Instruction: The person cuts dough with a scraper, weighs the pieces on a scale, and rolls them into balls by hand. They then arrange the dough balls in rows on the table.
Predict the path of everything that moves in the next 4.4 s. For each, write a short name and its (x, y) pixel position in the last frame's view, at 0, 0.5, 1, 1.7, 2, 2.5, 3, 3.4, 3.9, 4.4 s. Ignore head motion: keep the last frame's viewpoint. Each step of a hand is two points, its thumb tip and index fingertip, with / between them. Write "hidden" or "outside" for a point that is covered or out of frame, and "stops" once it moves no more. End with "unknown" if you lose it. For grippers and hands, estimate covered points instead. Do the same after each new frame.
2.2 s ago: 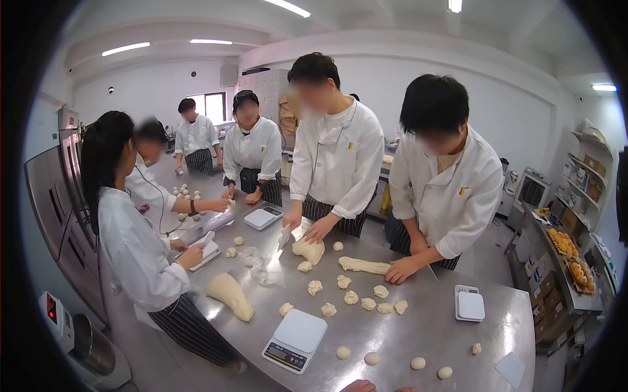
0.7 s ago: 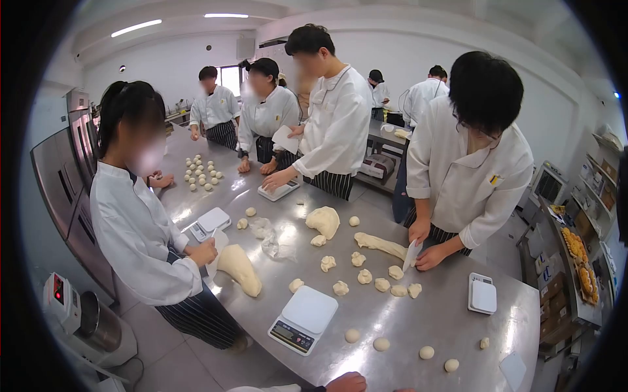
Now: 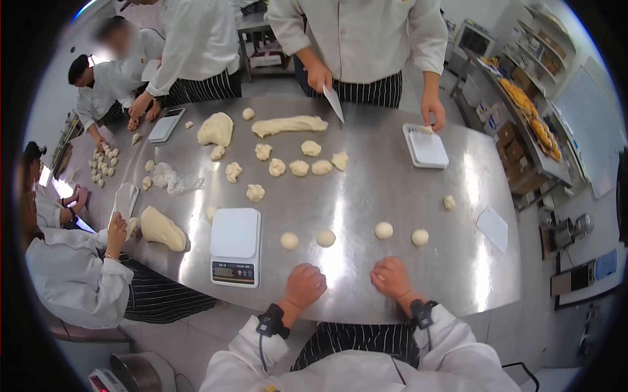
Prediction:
smooth dough ball: hidden (311, 293) (326, 290) (325, 285) (303, 213) stops
smooth dough ball: (382, 277) (389, 293) (381, 283) (376, 274) (350, 219) stops
portion of dough: (255, 192) (255, 192) (255, 192) (255, 192) (255, 192) (259, 191) (279, 264) hidden hidden hidden
portion of dough: (321, 168) (321, 168) (321, 168) (321, 168) (321, 168) (321, 168) (322, 167) (377, 287) (387, 285) (397, 283)
left hand: (323, 287)/(322, 286) (326, 290)/(324, 290) (333, 296)/(334, 282) (323, 292)/(326, 279) (306, 225)/(307, 209) (262, 198)/(260, 182) (278, 269)/(282, 252) (329, 291)/(333, 285) (316, 291)/(315, 288) (321, 284)/(320, 281)
right hand: (372, 280)/(376, 279) (379, 288)/(381, 287) (371, 291)/(375, 271) (373, 281)/(370, 268) (353, 228)/(347, 217) (339, 205)/(338, 186) (323, 174)/(324, 166) (365, 287)/(368, 279) (391, 293)/(394, 290) (391, 288)/(393, 283)

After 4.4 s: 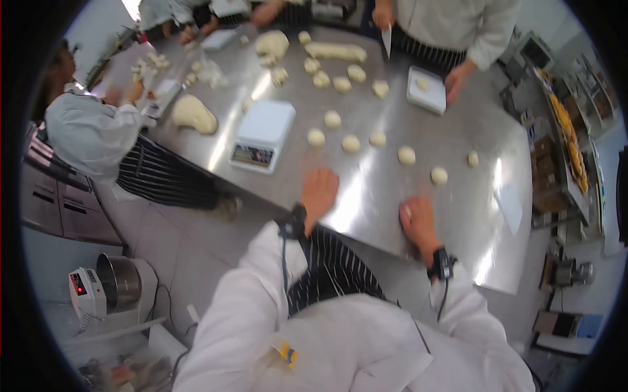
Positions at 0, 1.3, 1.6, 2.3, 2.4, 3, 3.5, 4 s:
left hand: (335, 188)/(335, 185) (364, 200)/(359, 196) (339, 202)/(335, 199) (361, 212)/(359, 207) (367, 202)/(364, 198) (363, 197)/(360, 193) (350, 192)/(351, 189) (340, 191)/(342, 187)
right hand: (402, 214)/(405, 209) (389, 213)/(393, 212) (407, 220)/(410, 216) (387, 221)/(388, 218) (386, 208)/(388, 205) (387, 205)/(391, 204) (396, 202)/(399, 201) (398, 208)/(400, 205)

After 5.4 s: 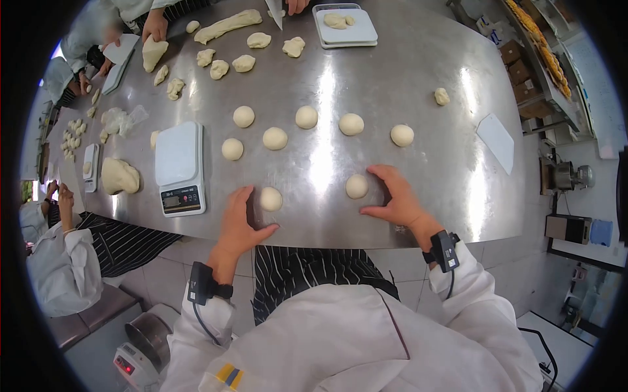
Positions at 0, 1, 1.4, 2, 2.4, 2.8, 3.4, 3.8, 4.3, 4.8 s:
portion of dough: (271, 199) (283, 104) stops
portion of dough: (357, 186) (325, 100) stops
portion of dough: (243, 64) (243, 64) (241, 63) hidden hidden hidden (278, 208) hidden hidden hidden
portion of dough: (293, 47) (293, 47) (286, 47) hidden hidden hidden (374, 208) hidden hidden hidden
left hand: (272, 225)/(254, 184) (277, 111)/(283, 91) (250, 68)/(251, 58) (300, 219)/(304, 208) (286, 220)/(284, 215) (294, 210)/(294, 203) (290, 207)/(285, 201) (297, 217)/(292, 213) stops
right hand: (363, 210)/(366, 170) (325, 105)/(316, 87) (286, 57)/(290, 42) (338, 208)/(338, 199) (362, 217)/(366, 216) (229, 104)/(233, 101) (360, 203)/(367, 201) (357, 225)/(361, 220) (355, 217)/(358, 210) (353, 227)/(354, 221)

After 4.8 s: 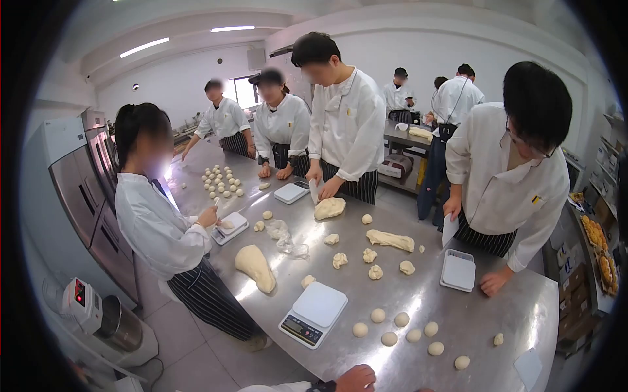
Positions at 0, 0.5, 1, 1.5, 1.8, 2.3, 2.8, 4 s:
portion of dough: hidden hidden hidden hidden (433, 382) outside hidden hidden
left hand: (373, 388)/(372, 383) (371, 388)/(369, 386) (366, 386)/(365, 383) (367, 384)/(365, 383) (369, 373)/(372, 368) (373, 380)/(376, 376) (390, 378)/(391, 376) (391, 375)/(391, 373)
right hand: outside outside outside outside (427, 383)/(430, 378) outside (409, 381)/(411, 378) (412, 379)/(414, 378)

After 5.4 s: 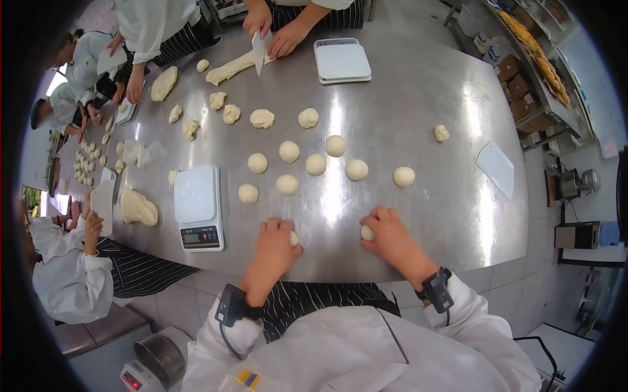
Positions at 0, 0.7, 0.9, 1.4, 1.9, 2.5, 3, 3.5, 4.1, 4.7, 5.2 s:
portion of dough: (292, 238) (351, 162) (369, 140) stops
portion of dough: (368, 232) (394, 136) (392, 146) stops
portion of dough: (262, 119) (262, 119) (262, 119) (268, 118) (225, 150) (299, 234) (293, 236) hidden hidden hidden hidden
rounded portion of dough: (308, 119) (308, 119) (308, 119) (308, 119) (309, 132) (339, 227) (338, 228) hidden hidden hidden (378, 225)
small dough scrap: (442, 133) (442, 133) (442, 133) (442, 133) (442, 133) (444, 73) (260, 88) stops
left hand: (298, 249)/(292, 227) (372, 146)/(370, 127) (375, 141)/(365, 114) (271, 129)/(273, 111) (223, 161)/(225, 144) (302, 242)/(304, 224) (308, 245)/(294, 222) (283, 252)/(283, 243) (324, 241)/(322, 235) (299, 231)/(296, 225) (291, 237)/(287, 232)
right hand: (366, 244)/(364, 224) (390, 141)/(390, 124) (405, 152)/(409, 131) (406, 124)/(410, 110) (304, 138)/(300, 121) (434, 66)/(437, 56) (328, 236)/(323, 218) (366, 253)/(360, 245) (346, 236)/(348, 232) (365, 222)/(366, 219) (370, 229)/(373, 226)

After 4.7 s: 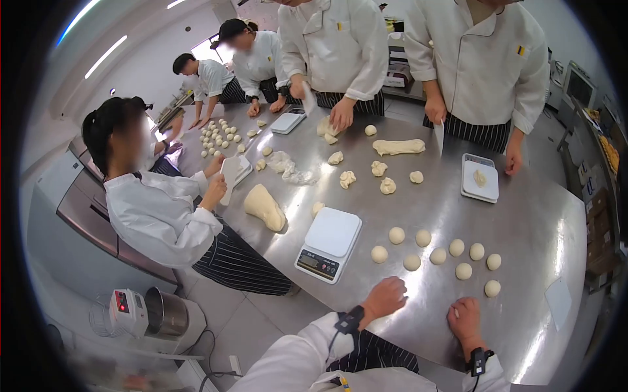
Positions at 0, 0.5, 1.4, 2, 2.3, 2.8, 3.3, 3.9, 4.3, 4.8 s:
rounded portion of dough: hidden (457, 318) (456, 328) hidden hidden hidden (442, 312) (443, 315) stops
left hand: (403, 299)/(404, 293) (395, 300)/(396, 295) (394, 303)/(397, 299) (414, 306)/(418, 304) (404, 315)/(408, 313) (415, 306)/(419, 302) (408, 296)/(411, 294) (392, 310)/(398, 307) (389, 309)/(392, 307) (389, 314)/(399, 291)
right hand: (451, 311)/(453, 309) (452, 318)/(456, 316) (453, 324)/(455, 319) (434, 309)/(438, 308) (432, 326)/(435, 325) (433, 314)/(436, 310) (443, 308)/(444, 305) (435, 333)/(439, 330) (442, 332)/(445, 329) (438, 324)/(446, 306)

